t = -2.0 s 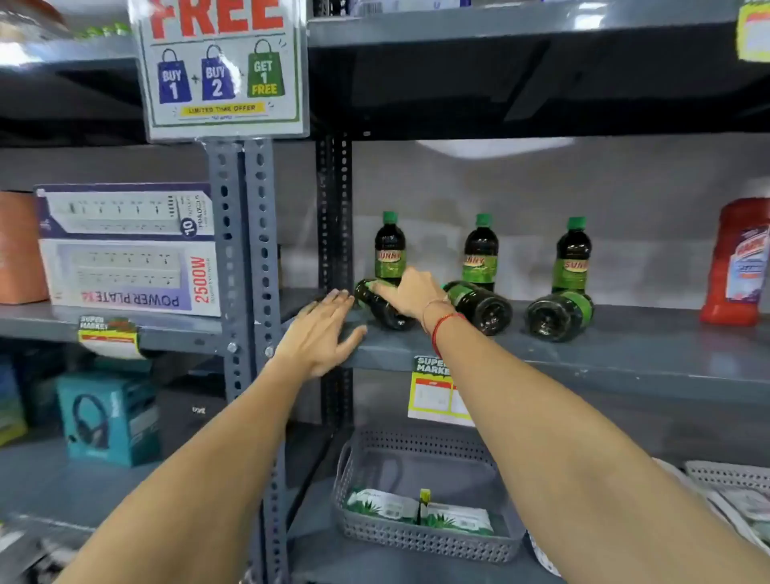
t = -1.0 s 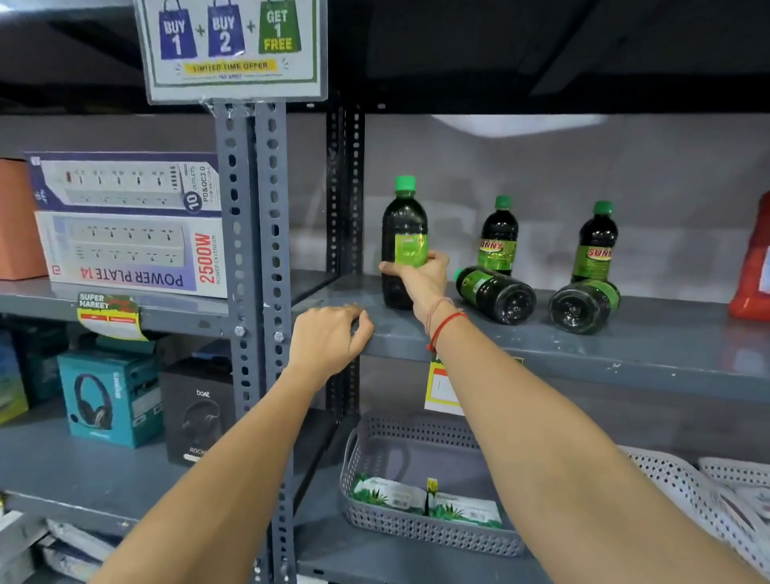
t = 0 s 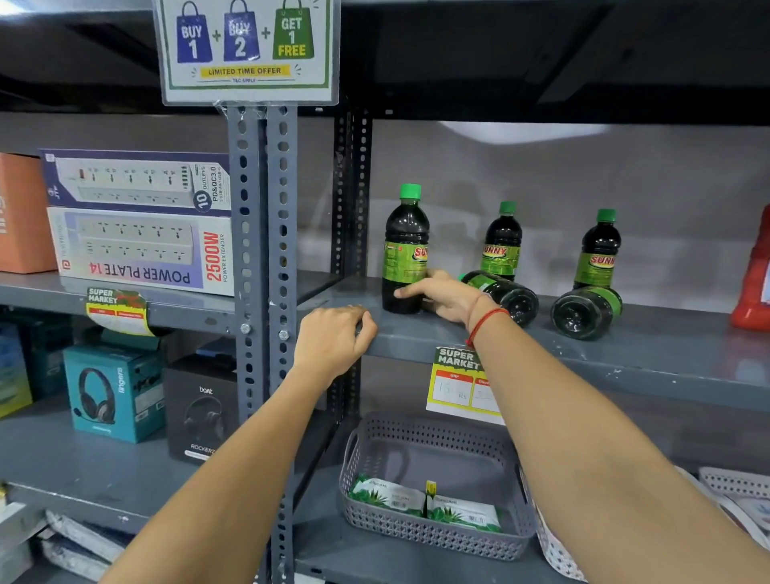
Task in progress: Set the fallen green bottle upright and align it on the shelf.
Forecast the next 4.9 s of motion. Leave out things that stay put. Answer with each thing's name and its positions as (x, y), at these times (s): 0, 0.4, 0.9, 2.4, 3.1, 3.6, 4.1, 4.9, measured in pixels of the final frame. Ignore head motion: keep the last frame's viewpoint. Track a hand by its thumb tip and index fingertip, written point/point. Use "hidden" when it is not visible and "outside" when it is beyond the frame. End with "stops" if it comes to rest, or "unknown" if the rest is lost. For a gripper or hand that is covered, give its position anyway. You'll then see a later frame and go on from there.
dark Sunny bottle with green cap: (405, 250) (402, 249) (399, 248) (378, 255) stops
dark Sunny bottle with green cap: (503, 296) (503, 296) (503, 296) (503, 296) (489, 287) (488, 259) (496, 260) (502, 260)
left hand: (365, 311)/(356, 324) (364, 312)/(355, 324) (367, 310)/(358, 322) (416, 342)/(409, 304) (446, 318)/(433, 331) stops
right hand: (393, 299)/(398, 282) (363, 290)/(398, 276) (366, 287)/(395, 275) (448, 246)/(457, 246) (469, 268)/(487, 277) (455, 282)/(480, 266) (462, 279)/(498, 273) (459, 292)/(486, 278)

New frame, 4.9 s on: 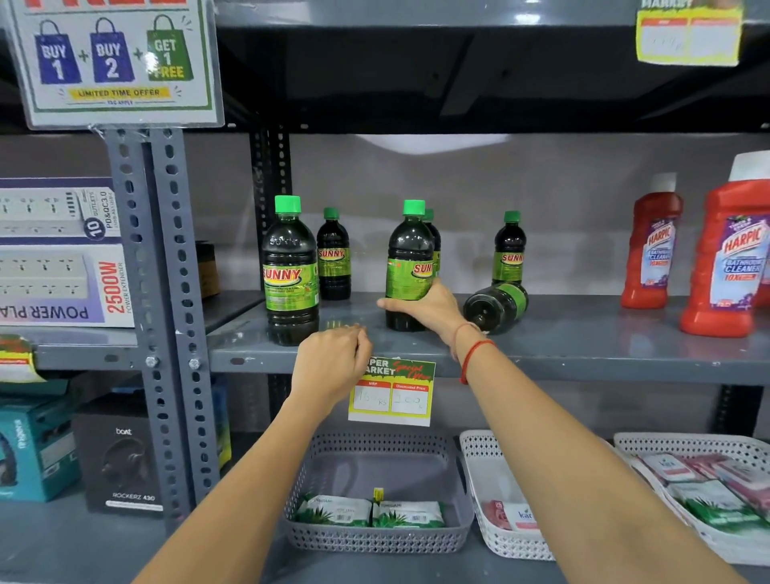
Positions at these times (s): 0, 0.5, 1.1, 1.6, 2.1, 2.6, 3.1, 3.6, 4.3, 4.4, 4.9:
dark Sunny bottle with green cap: (410, 267) (412, 267) (423, 274) stops
dark Sunny bottle with green cap: (494, 307) (494, 307) (494, 307) (494, 307) (494, 321) (509, 286) (520, 272) (517, 269) (503, 266) (503, 268) (517, 270)
left hand: (360, 329)/(357, 342) (359, 330)/(358, 341) (361, 330)/(358, 341) (401, 348)/(402, 332) (503, 362)/(485, 377) (491, 344)/(480, 363) stops
right hand: (375, 302)/(405, 285) (381, 303)/(401, 288) (395, 322)/(416, 299) (479, 269)/(494, 279) (482, 294)/(497, 314) (499, 275)/(512, 285) (505, 312)/(506, 292) (512, 306)/(510, 296) (495, 300)/(499, 287) (491, 305)/(493, 287) (490, 301)/(508, 292)

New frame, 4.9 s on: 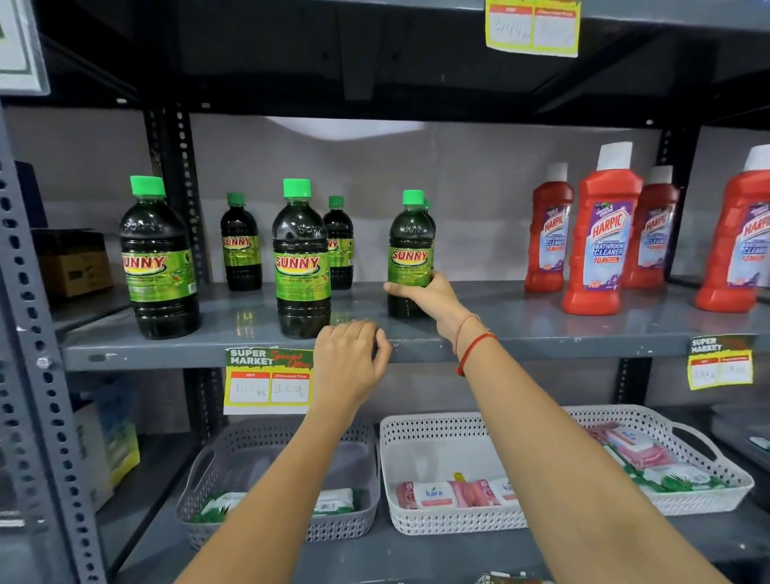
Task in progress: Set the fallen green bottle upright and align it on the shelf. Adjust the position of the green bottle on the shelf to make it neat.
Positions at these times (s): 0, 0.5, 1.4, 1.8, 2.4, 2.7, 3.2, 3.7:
dark Sunny bottle with green cap: (301, 261) (301, 261) (301, 261) (301, 261) (301, 261) (301, 261) (304, 263) (317, 262)
dark Sunny bottle with green cap: (410, 255) (415, 259) (455, 263) (456, 263) (461, 263) stops
left hand: (374, 329)/(369, 347) (374, 330)/(369, 345) (453, 334)/(432, 302) (453, 334)/(436, 300) (455, 333)/(441, 301) (379, 306)/(376, 291) (303, 329)/(295, 284) (315, 329)/(305, 280)
right hand: (382, 287)/(407, 277) (390, 297)/(410, 284) (434, 302)/(444, 294) (443, 311)/(451, 295) (449, 308)/(456, 298) (466, 293)/(489, 283) (290, 297)/(327, 272) (306, 295)/(325, 282)

